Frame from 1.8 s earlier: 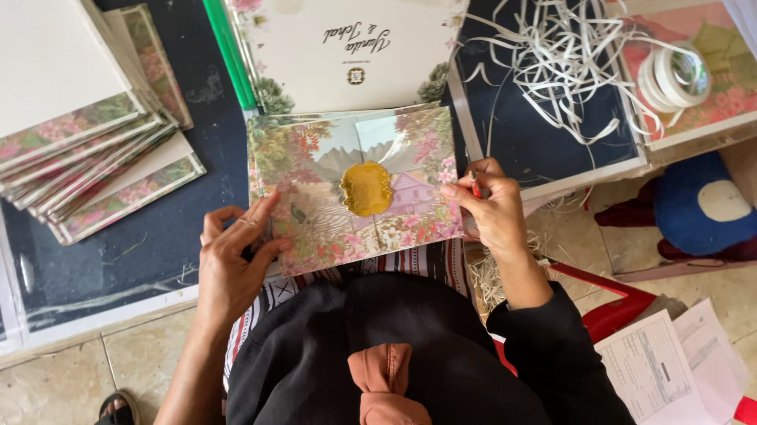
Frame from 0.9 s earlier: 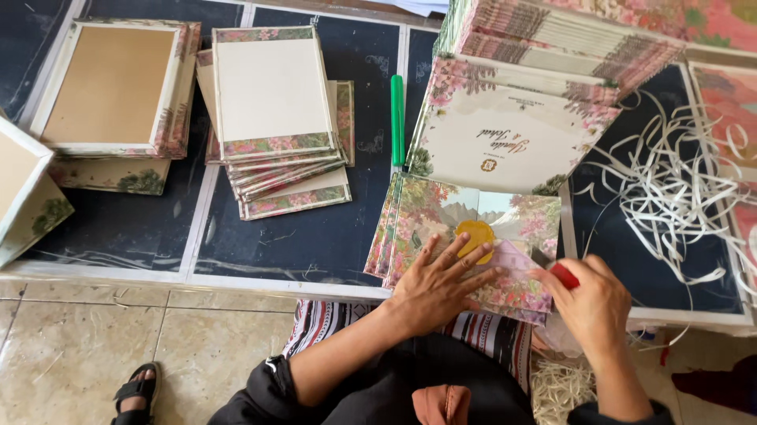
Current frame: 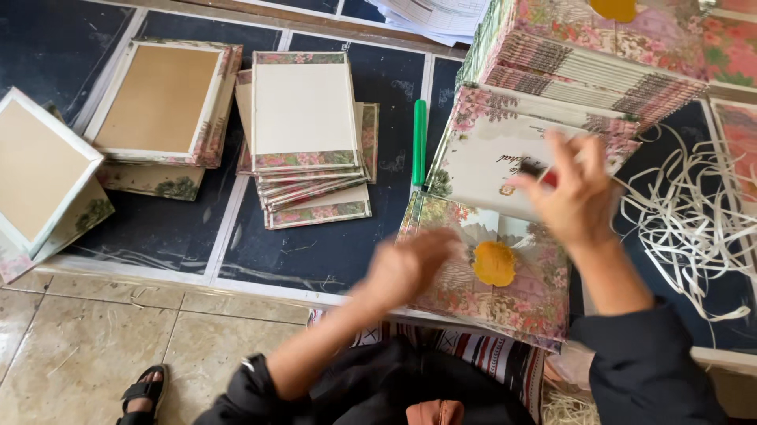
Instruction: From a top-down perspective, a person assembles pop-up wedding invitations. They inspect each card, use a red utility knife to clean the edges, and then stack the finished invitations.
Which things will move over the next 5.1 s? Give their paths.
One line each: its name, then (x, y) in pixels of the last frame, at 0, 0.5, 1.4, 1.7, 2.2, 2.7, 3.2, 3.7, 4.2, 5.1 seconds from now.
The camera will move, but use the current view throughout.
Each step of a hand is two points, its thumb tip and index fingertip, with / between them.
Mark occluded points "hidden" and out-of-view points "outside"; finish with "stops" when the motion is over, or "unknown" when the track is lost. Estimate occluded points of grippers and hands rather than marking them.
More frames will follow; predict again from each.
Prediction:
red utility knife: (542, 174) (558, 167) (589, 262) (561, 290) hidden hidden hidden hidden outside (599, 301)
floral gatefold cover with gold seal: (304, 110) (303, 111) (236, 69) (382, 156) (484, 249) (378, 167) (273, 142) (515, 287) (629, 208) (492, 259)
floral invitation card with printed names: (520, 163) (522, 177) (521, 209) (477, 269) (477, 269) (477, 269) (477, 269) (477, 269) (477, 269) hidden
left hand: (448, 257)/(463, 254) (322, 127)/(255, 100) (209, 93)/(164, 70) (345, 191)/(324, 159) (428, 277)/(417, 235) (334, 223)/(324, 170) (242, 209)/(211, 172) (478, 295)/(499, 296) (438, 330)/(451, 242) (407, 284)/(418, 261)
right hand: (506, 187)/(552, 140) (584, 169)/(574, 158) (618, 241)/(605, 263) (528, 320)/(528, 254) (508, 191)/(510, 153) (543, 283)/(524, 253) (745, 211)/(720, 212) (542, 255)/(549, 239) (706, 281)/(743, 299) (571, 302)/(575, 312)

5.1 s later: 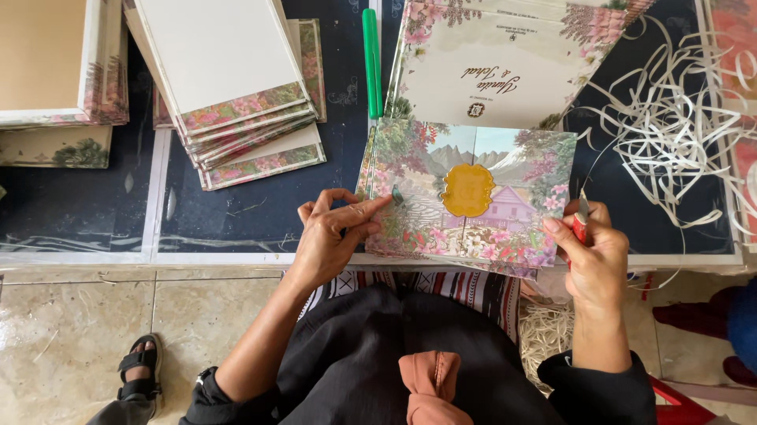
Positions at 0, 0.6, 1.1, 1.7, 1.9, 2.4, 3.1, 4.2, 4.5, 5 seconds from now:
red utility knife: (580, 224) (561, 231) (552, 233) (545, 233) (529, 222) (517, 166) (518, 60) (540, 75) (536, 74) (529, 57)
floral gatefold cover with gold seal: (468, 192) (460, 193) (457, 196) (457, 196) (458, 197) (454, 202) (457, 197) stops
floral invitation card with printed names: (494, 73) (494, 73) (494, 73) (494, 73) (494, 73) (494, 73) (489, 69) outside hidden hidden
left hand: (378, 231)/(387, 205) (375, 236)/(383, 208) (362, 240)/(370, 186) (467, 271)/(494, 248) (468, 270)/(495, 253) (465, 270)/(491, 253) (470, 270)/(494, 251) outside unknown
right hand: (552, 228)/(556, 238) (527, 232)/(537, 235) (524, 234)/(540, 236) (539, 251)/(543, 234) (534, 232)/(524, 215) (420, 190)/(415, 157) (484, 89)/(528, 31) (534, 80)/(543, 47) (537, 72)/(545, 33) (516, 83)/(551, 33)

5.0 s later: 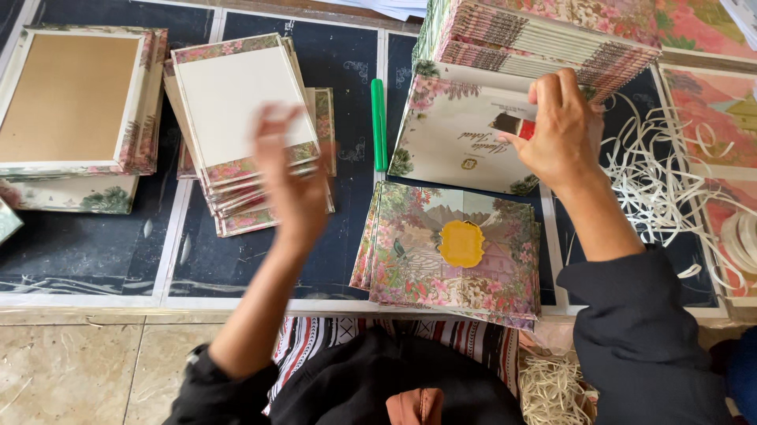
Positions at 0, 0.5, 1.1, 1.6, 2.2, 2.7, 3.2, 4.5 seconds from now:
red utility knife: (519, 126) (533, 139) (533, 172) (613, 157) (533, 141) (522, 285) (561, 266) hidden
floral gatefold cover with gold seal: (240, 104) (240, 104) (240, 104) (240, 104) (240, 104) (247, 114) (245, 101) (513, 221)
floral invitation card with printed names: (483, 138) (489, 149) (491, 172) (57, 63) hidden hidden hidden hidden
floral invitation card with printed names: hidden hidden (493, 130) (493, 130) (486, 151) (465, 242) stops
left hand: (322, 146)/(289, 119) (440, 164)/(412, 125) (440, 175)/(421, 183) (113, 127)/(85, 115) (404, 402)/(410, 415) (323, 117)/(259, 88) (234, 83)/(154, 69) (443, 227)/(413, 160)
right hand: (508, 146)/(537, 109) (518, 160)/(541, 128) (524, 185)/(537, 159) (576, 150)/(595, 125) (521, 158)/(537, 117) (502, 314)/(505, 269) (528, 291)/(542, 246) (545, 152)/(558, 94)

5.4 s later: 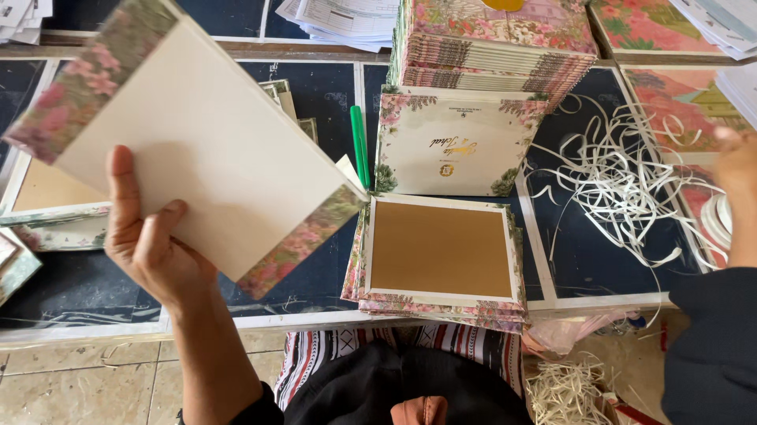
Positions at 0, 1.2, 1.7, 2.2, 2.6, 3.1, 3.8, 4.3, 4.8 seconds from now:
red utility knife: hidden hidden (528, 192) (590, 251) (562, 250) (546, 253) (531, 257) (523, 252) (490, 208)
floral gatefold cover with gold seal: (195, 148) (352, 161) (448, 230) (463, 223) (449, 242) (441, 244) (438, 250) stops
left hand: (181, 215)/(124, 161) (312, 210)/(283, 172) (410, 236)/(426, 227) (369, 259)/(374, 228) (370, 287)/(378, 259) (370, 292)/(374, 260) (365, 293)/(378, 250) (464, 321)/(483, 286) (464, 314)/(482, 299)

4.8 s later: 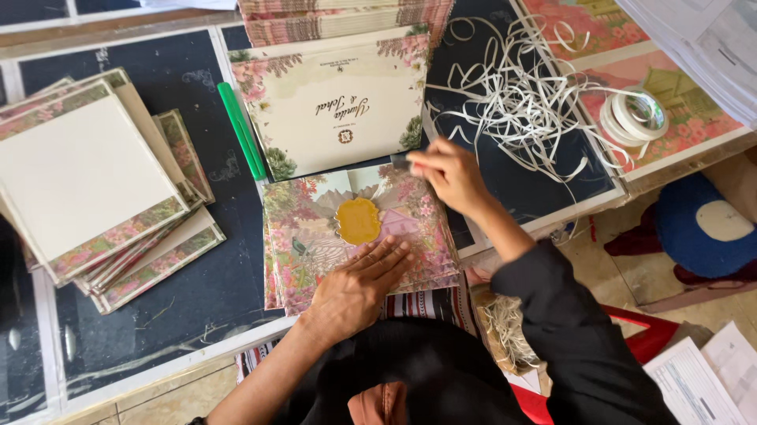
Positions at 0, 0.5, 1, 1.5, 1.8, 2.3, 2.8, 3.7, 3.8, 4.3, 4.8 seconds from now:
red utility knife: (408, 162) (294, 216) (491, 130) stops
floral gatefold cover with gold seal: (357, 227) (360, 233) (362, 221) (361, 217) (362, 226) (321, 251) (409, 198) (376, 213) (375, 213) (373, 218) (359, 222)
floral invitation card with printed names: hidden hidden hidden hidden hidden (349, 234) (372, 278) hidden hidden hidden hidden
left hand: (401, 286)/(415, 265) (403, 297)/(412, 273) (404, 183)/(388, 174) (399, 184)/(384, 177) (406, 195)/(375, 176) (578, 361)/(496, 300) (400, 239)/(298, 180) (297, 280)/(301, 247) (296, 279)/(300, 246) (299, 279)/(301, 244) (294, 282)/(296, 249)
right hand: (420, 173)/(409, 164) (306, 219)/(293, 219) (439, 163)/(434, 146) (432, 171)/(425, 171) (393, 203)/(381, 221) (377, 230)/(363, 196) (495, 216)/(502, 206) (459, 225)/(465, 229) (457, 224)/(463, 230) (446, 231)/(454, 233) (435, 235)/(443, 236)

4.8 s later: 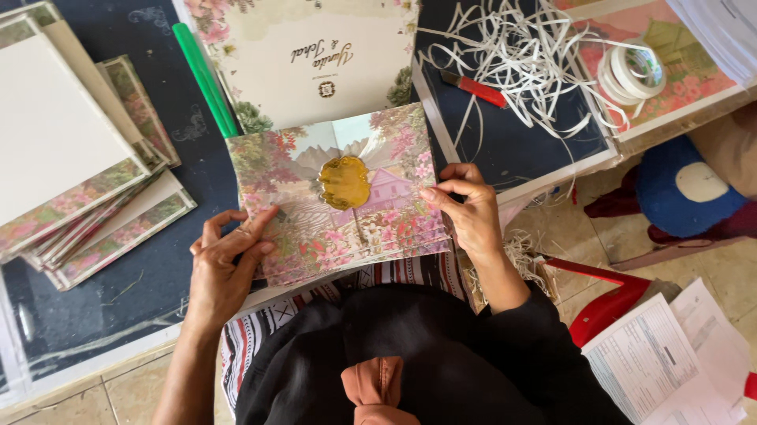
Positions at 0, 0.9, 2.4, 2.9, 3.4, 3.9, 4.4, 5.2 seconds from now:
red utility knife: (478, 90) (478, 90) (275, 89) (333, 55) (369, 123) (382, 231) (408, 165) (346, 125)
floral gatefold cover with gold seal: (41, 136) (41, 136) (41, 136) (41, 136) (7, 135) outside (190, 103) (368, 182)
floral invitation card with printed names: (317, 53) (317, 53) (317, 53) (311, 56) (309, 81) (352, 187) (336, 204) (336, 204)
left hand: (272, 253)/(272, 218) (289, 249)/(285, 193) (393, 272)/(403, 247) (84, 126)/(45, 99) (23, 143)/outside outside (175, 171)/(130, 152) (325, 216)/(311, 182)
right hand: (421, 201)/(429, 203) (427, 189)/(448, 199) (307, 90)/(278, 96) (357, 23)/outside (394, 80)/(388, 114) (385, 247)/(383, 216) (396, 181)/(384, 137) (354, 150)/(332, 96)

